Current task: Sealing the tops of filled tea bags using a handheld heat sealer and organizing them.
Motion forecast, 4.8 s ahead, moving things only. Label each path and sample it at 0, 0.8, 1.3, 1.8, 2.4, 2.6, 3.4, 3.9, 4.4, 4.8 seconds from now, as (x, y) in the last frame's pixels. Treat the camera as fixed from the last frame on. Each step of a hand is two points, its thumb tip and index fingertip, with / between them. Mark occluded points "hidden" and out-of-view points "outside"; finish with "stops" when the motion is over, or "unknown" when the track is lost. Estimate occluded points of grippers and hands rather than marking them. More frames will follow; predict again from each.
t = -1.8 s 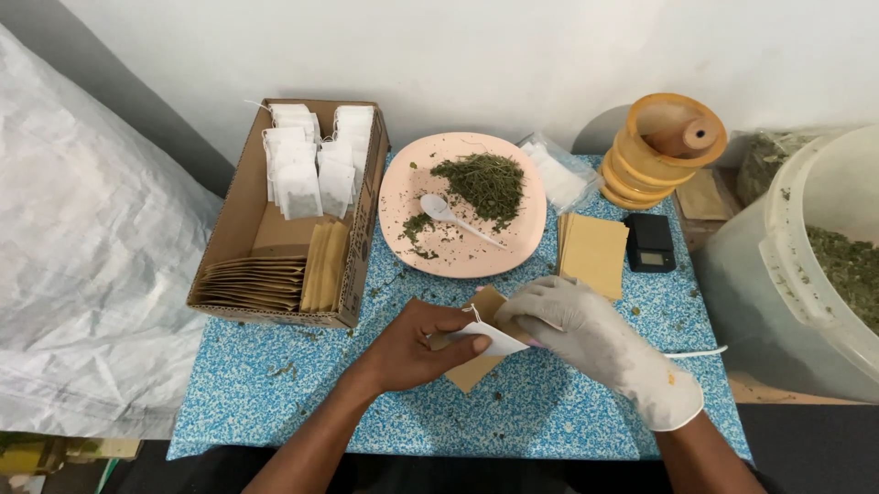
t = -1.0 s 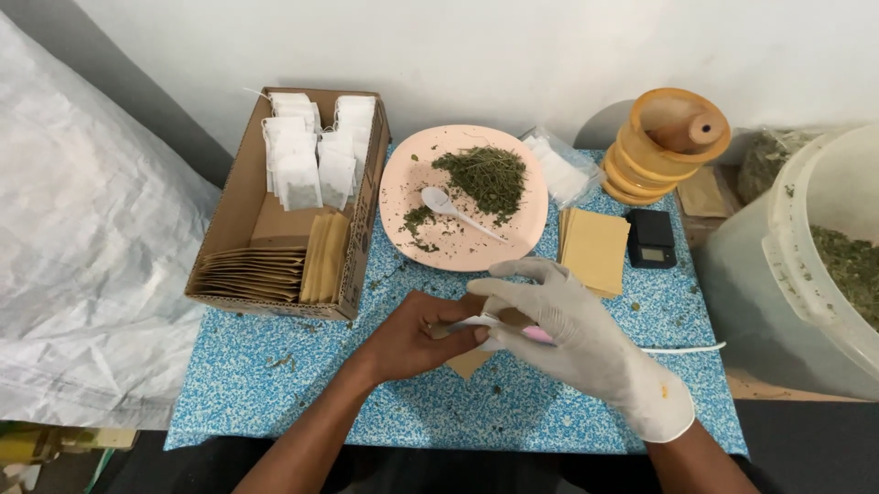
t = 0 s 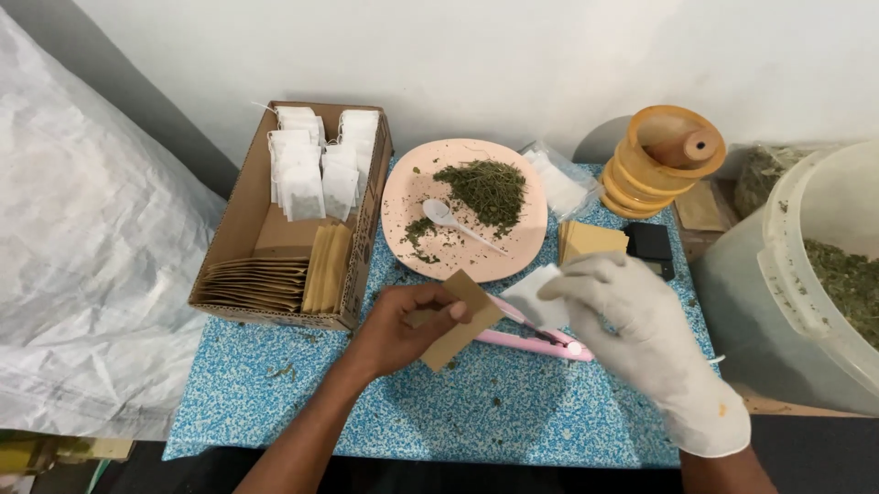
brown kraft paper pouch: (455, 320) (465, 324) (462, 345) (481, 355) (488, 365) (488, 347) (490, 356) (495, 364) (493, 359) (488, 354)
white filled tea bag: (538, 296) (505, 355) hidden hidden hidden hidden hidden hidden hidden hidden
left hand: (462, 309)/(464, 316) (470, 329)/(458, 321) (468, 316)/(459, 332) (482, 333)/(473, 344) (493, 347)/(478, 354) (508, 376)/(504, 325) (505, 400)/(518, 312) (512, 414)/(524, 320) (512, 396)/(520, 315) (506, 384)/(514, 314)
right hand: (566, 296)/(546, 293) (497, 324)/(495, 327) (487, 325)/(506, 342) (486, 341)/(502, 348) (491, 356)/(506, 364) (487, 347)/(488, 342) (499, 357)/(500, 362) (489, 332)/(487, 334) (487, 318)/(480, 319) (493, 312)/(482, 312)

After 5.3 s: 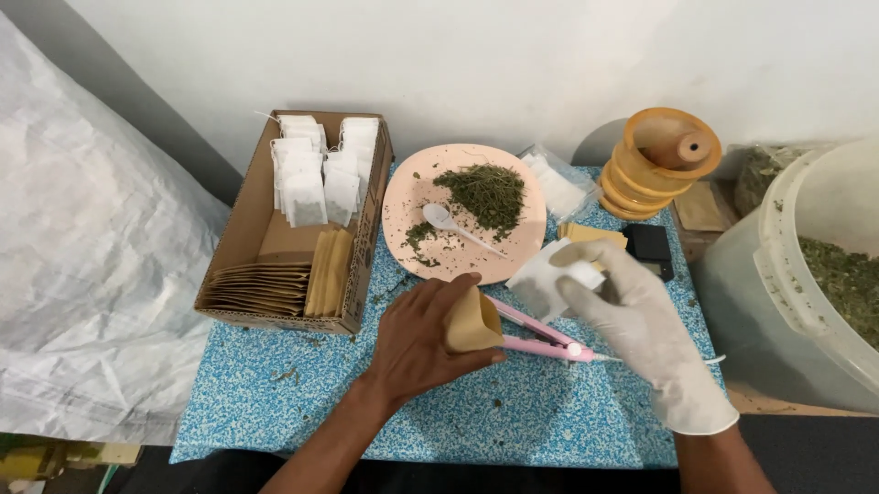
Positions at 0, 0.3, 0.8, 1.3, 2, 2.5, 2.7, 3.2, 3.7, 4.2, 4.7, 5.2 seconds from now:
brown kraft paper pouch: (471, 322) (474, 323) (479, 329) (478, 326) (470, 314) (470, 314) (471, 315) (471, 315) (469, 315) (465, 316) (468, 322) (451, 360)
white filled tea bag: (549, 281) (538, 295) (521, 301) (515, 294) (501, 293) (499, 301) (496, 300) (493, 297) (492, 299) (484, 307) hidden hidden
left hand: (500, 355)/(478, 272) (503, 359)/(478, 274) (511, 366)/(486, 276) (511, 367)/(481, 269) (503, 345)/(461, 266) (499, 343)/(462, 275) (501, 344)/(464, 277) (501, 343)/(465, 277) (499, 337)/(463, 281) (490, 333)/(466, 286) (492, 345)/(482, 285) (476, 396)/(502, 347)
right hand: (563, 285)/(556, 258) (556, 301)/(547, 272) (532, 299)/(522, 279) (525, 302)/(514, 282) (517, 301)/(510, 256) (511, 306)/(504, 293) (512, 304)/(505, 293) (504, 305)/(503, 292) (495, 314)/(483, 303) (482, 331)/(481, 329) (483, 336)/(476, 313) (467, 368)/(475, 374)

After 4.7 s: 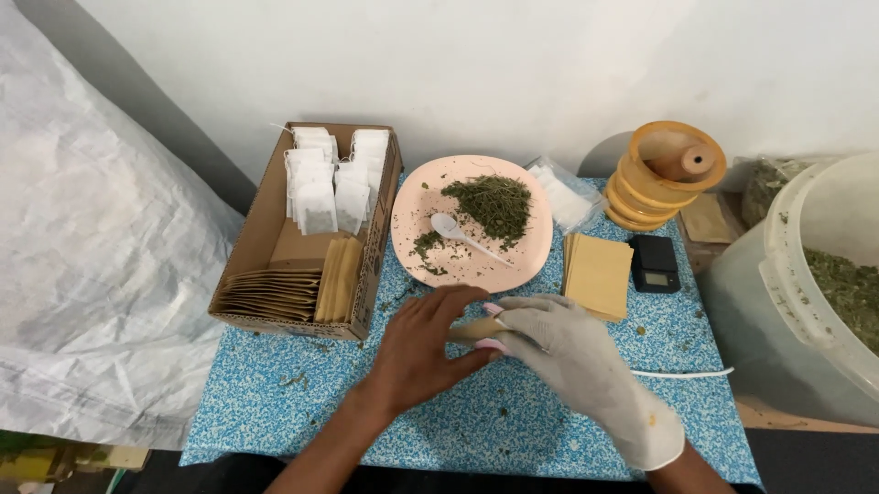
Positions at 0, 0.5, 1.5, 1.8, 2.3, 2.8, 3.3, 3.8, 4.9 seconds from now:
brown kraft paper pouch: (475, 331) (458, 368) (473, 378) (471, 374) (476, 377) (475, 373) (470, 363) (467, 355) (469, 352)
left hand: (499, 354)/(489, 294) (483, 404)/(508, 355) (494, 423)/(517, 365) (483, 415)/(508, 347) (475, 397)/(513, 346) (479, 396)/(509, 343) (481, 390)/(506, 338) (485, 378)/(507, 333) (456, 340)/(510, 309)
right hand: (489, 345)/(482, 321) (474, 376)/(482, 382) (481, 398)/(516, 412) (504, 401)/(507, 399) (497, 399)/(530, 404) (491, 396)/(517, 374) (490, 376)/(502, 388) (490, 372)/(493, 375) (487, 356)/(474, 340)

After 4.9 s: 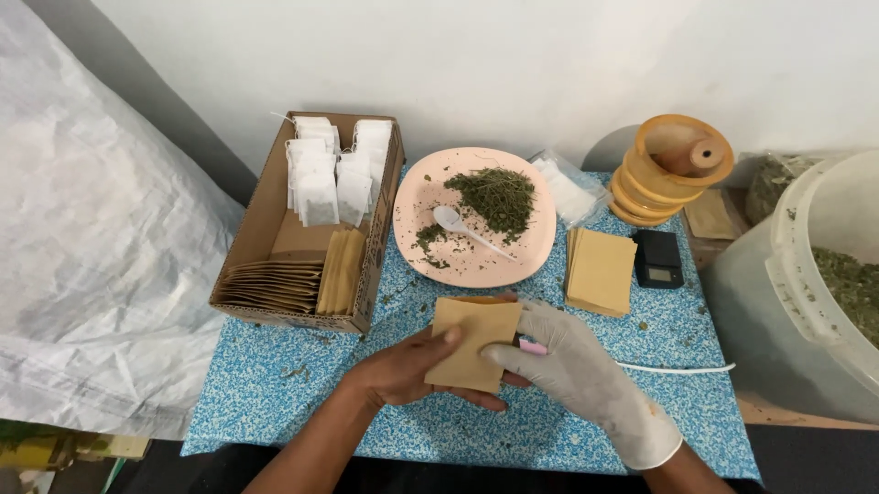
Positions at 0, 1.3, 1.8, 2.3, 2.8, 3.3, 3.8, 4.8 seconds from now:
brown kraft paper pouch: (471, 344) (483, 340) (484, 346) (481, 351) (477, 355) (476, 370) (473, 370) (474, 331)
left hand: (459, 332)/(512, 301) (474, 331)/(482, 332) (471, 326)/(442, 349) (470, 324)/(465, 338) (463, 318)/(471, 328) (464, 320)/(481, 318) (464, 315)/(483, 309) (472, 323)/(479, 333)
right hand: (489, 348)/(476, 332) (495, 336)/(479, 309) (493, 334)/(488, 342) (490, 333)/(490, 343) (490, 339)/(483, 339) (495, 332)/(508, 354) (500, 327)/(503, 343) (516, 307)/(515, 297)

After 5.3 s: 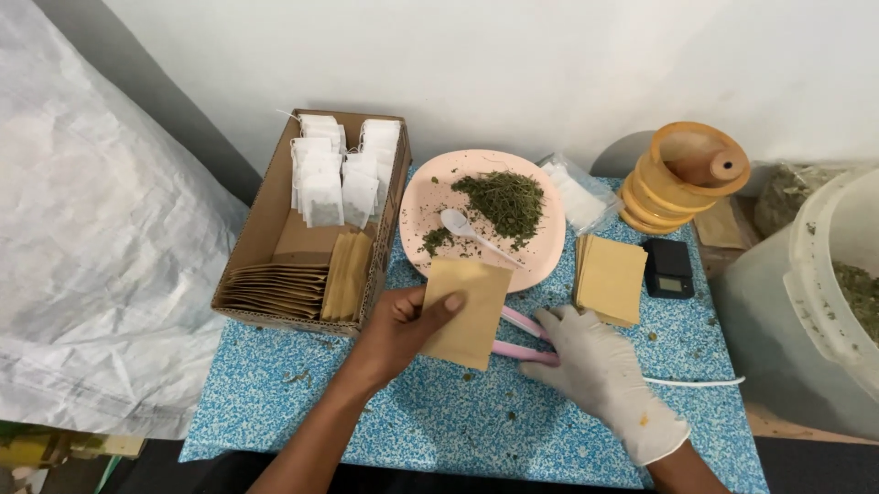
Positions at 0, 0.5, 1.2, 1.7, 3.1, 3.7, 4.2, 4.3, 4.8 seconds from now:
brown kraft paper pouch: (463, 313) (464, 312) (490, 342) (499, 357) (496, 360) (494, 370) (496, 368) (495, 367) (498, 354)
pink handheld heat sealer: (541, 343) (550, 330) (549, 327) (533, 329) (527, 332) (516, 351) (514, 346) (513, 344) (520, 334)
left hand: (457, 300)/(452, 330) (457, 303)/(471, 309) (485, 340)/(487, 349) (493, 349)/(505, 344) (490, 352)/(496, 300) (487, 359)/(512, 337) (493, 361)/(514, 348) (492, 361)/(508, 348) (484, 345)/(493, 339)
right hand: (518, 369)/(540, 331) (539, 353)/(549, 336) (540, 356)/(529, 309) (530, 352)/(512, 315) (523, 352)/(516, 330) (506, 369)/(505, 339) (500, 366)/(499, 339) (504, 363)/(502, 335) (514, 355)/(510, 323)

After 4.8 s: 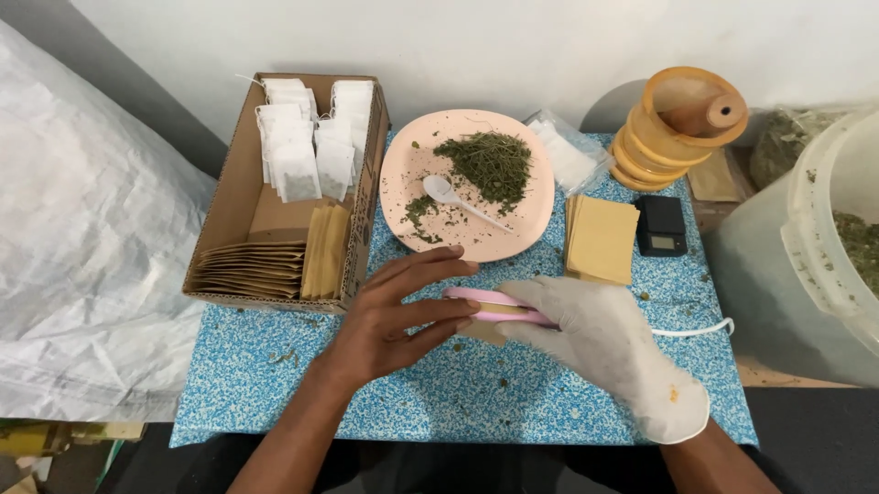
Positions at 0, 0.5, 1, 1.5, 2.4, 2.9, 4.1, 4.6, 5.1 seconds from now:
left hand: (470, 320)/(478, 313) (480, 337)/(500, 319) (492, 339)/(515, 329) (479, 331)/(498, 323) (446, 301)/(458, 268) (464, 318)/(473, 328) (465, 309)/(474, 326) (475, 319)/(487, 315) (473, 320)/(482, 315)
right hand: (503, 328)/(497, 294) (497, 330)/(494, 302) (497, 336)/(497, 313) (503, 326)/(498, 294) (517, 327)/(513, 284) (507, 324)/(504, 287) (498, 317)/(502, 281) stops

